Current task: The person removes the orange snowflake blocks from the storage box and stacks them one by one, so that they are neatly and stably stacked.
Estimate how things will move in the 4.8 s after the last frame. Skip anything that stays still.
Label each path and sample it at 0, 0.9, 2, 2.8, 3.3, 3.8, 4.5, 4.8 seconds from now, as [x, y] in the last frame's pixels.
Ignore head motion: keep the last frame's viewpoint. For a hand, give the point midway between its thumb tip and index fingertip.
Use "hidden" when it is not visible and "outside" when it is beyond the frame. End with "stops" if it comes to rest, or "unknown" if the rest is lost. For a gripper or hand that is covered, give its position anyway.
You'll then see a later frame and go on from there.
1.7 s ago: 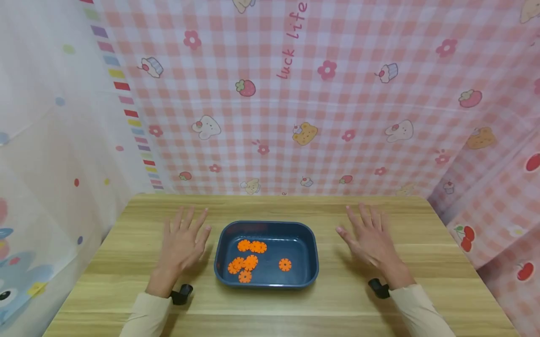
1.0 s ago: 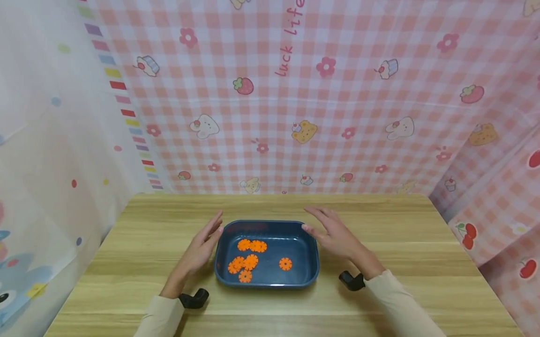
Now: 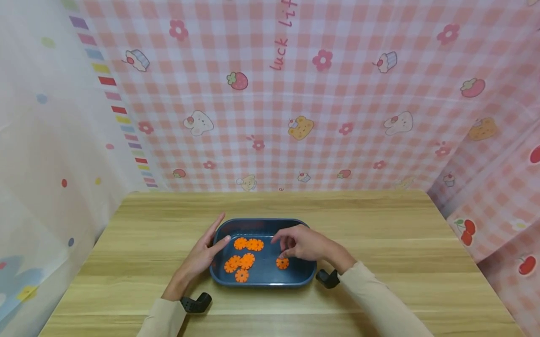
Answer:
orange snowflake block: [283, 263] [282, 263] [279, 265] [272, 269] [272, 265] [271, 257] [288, 235] [308, 230]
right hand: [276, 246] [278, 257] [276, 259] [272, 263] [270, 260] [268, 251] [286, 231] [306, 226]

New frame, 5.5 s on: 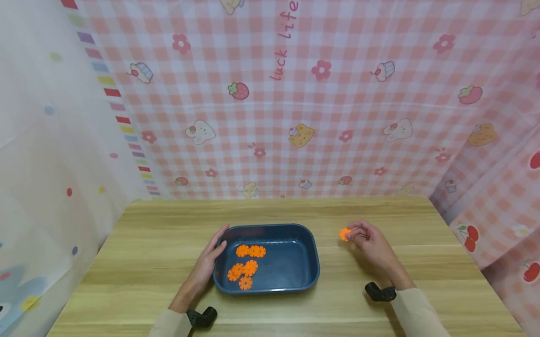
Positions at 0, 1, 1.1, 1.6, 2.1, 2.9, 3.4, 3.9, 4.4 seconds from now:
orange snowflake block: [346, 234] [351, 244] stops
right hand: [343, 229] [347, 238] [347, 238] [348, 238] [347, 238] [347, 235] [331, 223] [301, 218] [264, 235]

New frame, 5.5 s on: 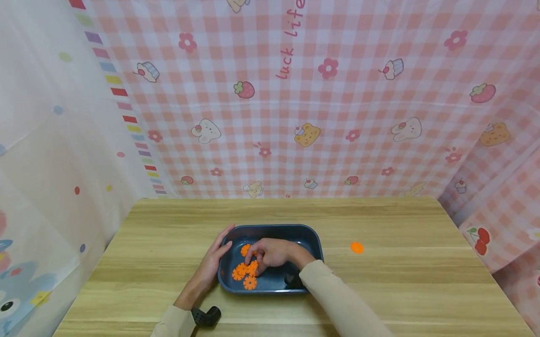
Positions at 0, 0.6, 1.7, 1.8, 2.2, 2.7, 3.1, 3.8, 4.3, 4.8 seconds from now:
orange snowflake block: [254, 267] [254, 267] [256, 267] [255, 266] [257, 260] [266, 247] [279, 237] [314, 233] [341, 232] [357, 239]
right hand: [251, 265] [253, 265] [256, 261] [254, 261] [254, 254] [262, 243] [273, 232] [307, 231] [334, 230] [348, 235]

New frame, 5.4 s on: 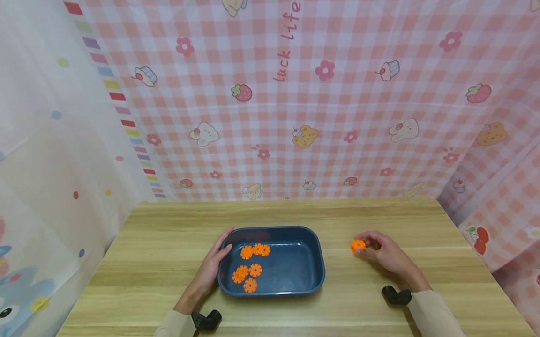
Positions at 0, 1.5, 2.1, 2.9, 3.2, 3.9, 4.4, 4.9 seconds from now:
right hand: [350, 241] [348, 243] [349, 243] [338, 230] [318, 222] [272, 228] [255, 249] [253, 264]

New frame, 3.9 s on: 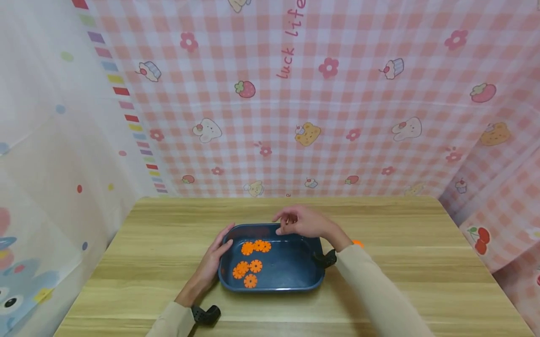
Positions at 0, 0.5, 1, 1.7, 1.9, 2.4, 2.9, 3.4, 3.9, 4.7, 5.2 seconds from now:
orange snowflake block: [256, 266] [256, 266] [256, 266] [256, 266] [257, 266] [258, 263] [255, 261] [255, 258] [260, 249] [293, 231] [335, 225]
right hand: [273, 225] [256, 245] [253, 260] [255, 262] [255, 261] [255, 259] [251, 258] [254, 255] [258, 248] [289, 231] [328, 225]

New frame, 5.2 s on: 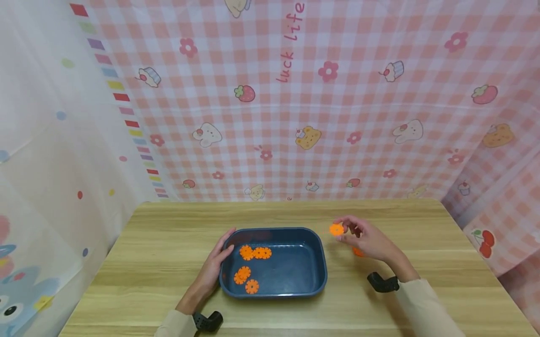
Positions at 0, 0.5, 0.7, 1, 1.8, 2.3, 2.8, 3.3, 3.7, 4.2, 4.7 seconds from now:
orange snowflake block: [337, 229] [360, 239] [361, 244] [361, 247] stops
right hand: [330, 229] [352, 236] [354, 242] [354, 245] [352, 247] [353, 247] [353, 247] [353, 246] [347, 238] [312, 225] [269, 234]

